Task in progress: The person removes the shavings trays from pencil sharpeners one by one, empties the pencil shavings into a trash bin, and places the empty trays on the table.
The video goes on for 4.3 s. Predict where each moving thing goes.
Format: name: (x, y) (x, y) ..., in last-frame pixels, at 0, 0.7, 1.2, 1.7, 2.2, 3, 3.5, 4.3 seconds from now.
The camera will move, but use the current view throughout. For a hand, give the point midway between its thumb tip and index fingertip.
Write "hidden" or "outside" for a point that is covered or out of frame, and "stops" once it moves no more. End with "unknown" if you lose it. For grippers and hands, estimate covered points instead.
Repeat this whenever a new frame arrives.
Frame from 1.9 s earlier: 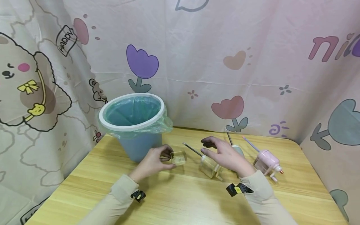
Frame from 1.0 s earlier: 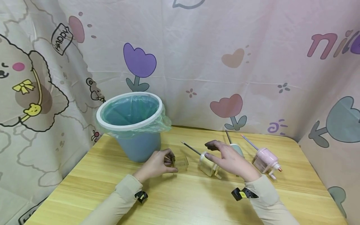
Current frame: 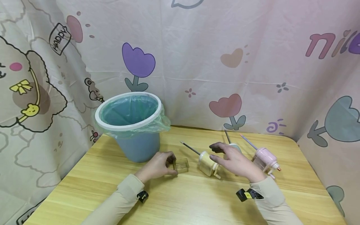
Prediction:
green pencil sharpener with pencil: (235, 149) (235, 149) (235, 149) (235, 149) (236, 158) (235, 157) (236, 158) (238, 158)
left hand: (173, 169) (175, 162) (182, 152) (188, 152) (192, 153) (194, 156) (194, 156) (196, 161)
right hand: (207, 152) (213, 150) (220, 147) (226, 145) (232, 147) (231, 151) (233, 153) (235, 155)

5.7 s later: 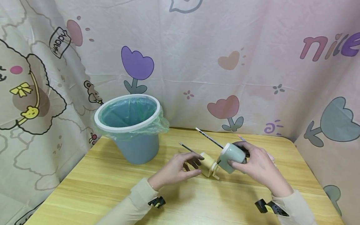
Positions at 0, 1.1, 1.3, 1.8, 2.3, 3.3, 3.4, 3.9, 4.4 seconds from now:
green pencil sharpener with pencil: (232, 157) (219, 166) (218, 168) (216, 172) (215, 174) (214, 176) stops
left hand: (199, 168) (205, 172) (206, 174) (204, 177) (204, 178) (203, 181) stops
right hand: (228, 155) (213, 165) (212, 167) (210, 171) (209, 173) (209, 175) stops

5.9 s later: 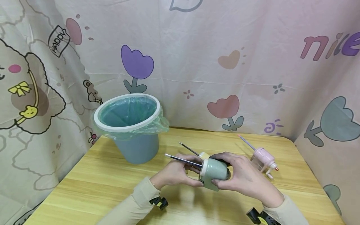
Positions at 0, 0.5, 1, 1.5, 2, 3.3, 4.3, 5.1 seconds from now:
green pencil sharpener with pencil: (214, 173) (217, 172) (218, 171) (220, 170) (225, 168) (235, 160) (234, 162) (232, 163)
clear gray shavings tray: (202, 178) (202, 177) (202, 176) (201, 173) (199, 168) (188, 164) (180, 161) (179, 161)
left hand: (201, 176) (199, 175) (196, 174) (195, 173) (190, 170) (180, 166) (172, 163) (171, 163)
right hand: (210, 172) (211, 172) (213, 171) (215, 170) (220, 167) (231, 158) (230, 161) (229, 162)

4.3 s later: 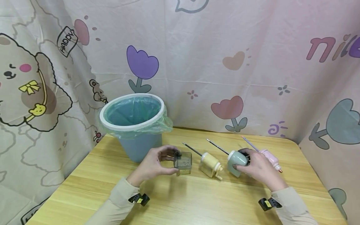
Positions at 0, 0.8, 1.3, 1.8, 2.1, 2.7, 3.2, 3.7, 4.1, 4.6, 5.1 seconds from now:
clear gray shavings tray: (183, 161) (182, 161) (181, 160) (180, 159) (177, 156) (168, 147) (158, 136) (147, 126) (136, 119) (127, 113) (123, 112)
left hand: (175, 163) (174, 163) (173, 161) (172, 160) (169, 158) (159, 149) (148, 139) (136, 128) (125, 120) (117, 114) (115, 112)
right hand: (234, 162) (232, 163) (232, 163) (232, 160) (234, 153) (226, 142) (211, 135) (198, 127) (186, 122) (168, 113) (158, 110)

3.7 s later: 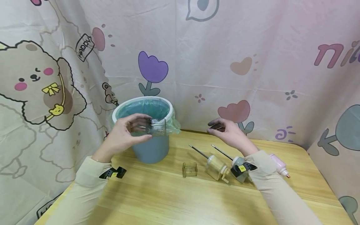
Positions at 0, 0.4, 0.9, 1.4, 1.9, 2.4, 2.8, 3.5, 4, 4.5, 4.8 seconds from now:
clear gray shavings tray: (157, 127) (147, 120) (138, 114) (134, 113) (133, 112) (136, 113) (137, 112) (137, 112) hidden hidden hidden
left hand: (147, 129) (137, 120) (129, 115) (127, 113) (125, 113) (127, 112) (130, 111) (132, 110) (133, 108) (132, 110) (129, 110)
right hand: (205, 129) (193, 124) (177, 115) (167, 112) stops

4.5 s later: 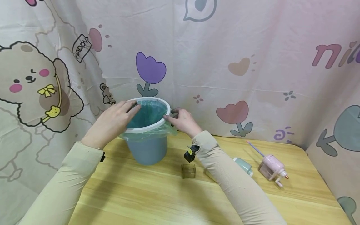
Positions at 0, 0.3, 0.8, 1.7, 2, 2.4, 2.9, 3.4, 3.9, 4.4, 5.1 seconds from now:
clear gray shavings tray: hidden hidden (133, 113) (161, 118) (174, 128) (191, 145) (209, 172) (215, 187) (217, 189) stops
left hand: (129, 111) (126, 111) (125, 111) (153, 119) (167, 129) (184, 147) (203, 176) (209, 191) (211, 192) stops
right hand: (163, 114) (163, 115) (166, 115) (196, 123) (211, 133) (229, 147) (234, 161) (235, 166) (237, 167) (239, 170) (238, 173)

